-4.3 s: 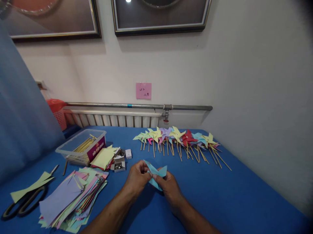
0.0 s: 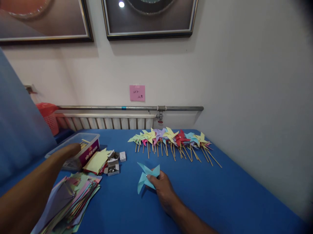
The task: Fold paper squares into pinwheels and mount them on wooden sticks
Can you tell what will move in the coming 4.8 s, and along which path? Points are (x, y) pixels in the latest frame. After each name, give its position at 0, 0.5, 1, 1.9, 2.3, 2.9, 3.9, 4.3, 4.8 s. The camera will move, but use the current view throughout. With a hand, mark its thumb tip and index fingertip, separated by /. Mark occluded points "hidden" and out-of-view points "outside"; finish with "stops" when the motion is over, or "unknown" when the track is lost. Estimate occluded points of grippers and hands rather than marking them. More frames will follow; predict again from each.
thin wooden stick: hidden hidden hidden hidden hidden (73, 128) (115, 160) (131, 173) hidden

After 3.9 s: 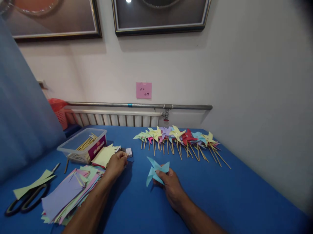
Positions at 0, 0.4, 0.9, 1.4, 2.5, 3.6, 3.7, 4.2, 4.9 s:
thin wooden stick: (122, 156) (137, 169) hidden hidden hidden hidden hidden hidden hidden

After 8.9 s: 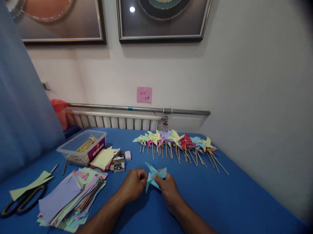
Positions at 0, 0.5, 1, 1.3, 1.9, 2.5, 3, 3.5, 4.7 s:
light blue paper pinwheel: (155, 176) (155, 176) (155, 176) (155, 175) (156, 174) (156, 174) (156, 173) (150, 163) (149, 160)
thin wooden stick: hidden hidden hidden hidden hidden (142, 188) (140, 190) (141, 180) (147, 176)
left hand: (145, 181)/(147, 183) (145, 182)/(147, 183) (146, 181)/(147, 183) (146, 180)/(147, 182) (146, 183)/(145, 185) (148, 181)/(146, 184) (147, 183)/(145, 184) (144, 176)/(141, 176) (151, 175)/(147, 177)
right hand: (153, 174)/(155, 174) (153, 174)/(155, 175) (153, 173)/(156, 174) (153, 172)/(156, 174) (153, 172)/(156, 173) (153, 170)/(156, 173) (153, 170)/(155, 172) (156, 166)/(155, 172) (144, 185)/(149, 192)

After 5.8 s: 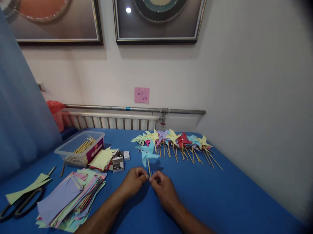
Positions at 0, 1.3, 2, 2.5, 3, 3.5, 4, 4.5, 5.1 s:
light blue paper pinwheel: (148, 153) (156, 135) stops
thin wooden stick: (149, 168) (156, 145) stops
left hand: (150, 176)/(146, 178) (146, 182)/(148, 185) (146, 182)/(148, 185) (145, 181)/(148, 184) (141, 180)/(143, 182) (143, 178)/(143, 184) (144, 180)/(142, 186) stops
right hand: (149, 178)/(152, 183) (158, 150)/(157, 152) (156, 149)/(156, 151) (146, 167)/(146, 175) (137, 181)/(137, 191) (141, 183)/(146, 196) stops

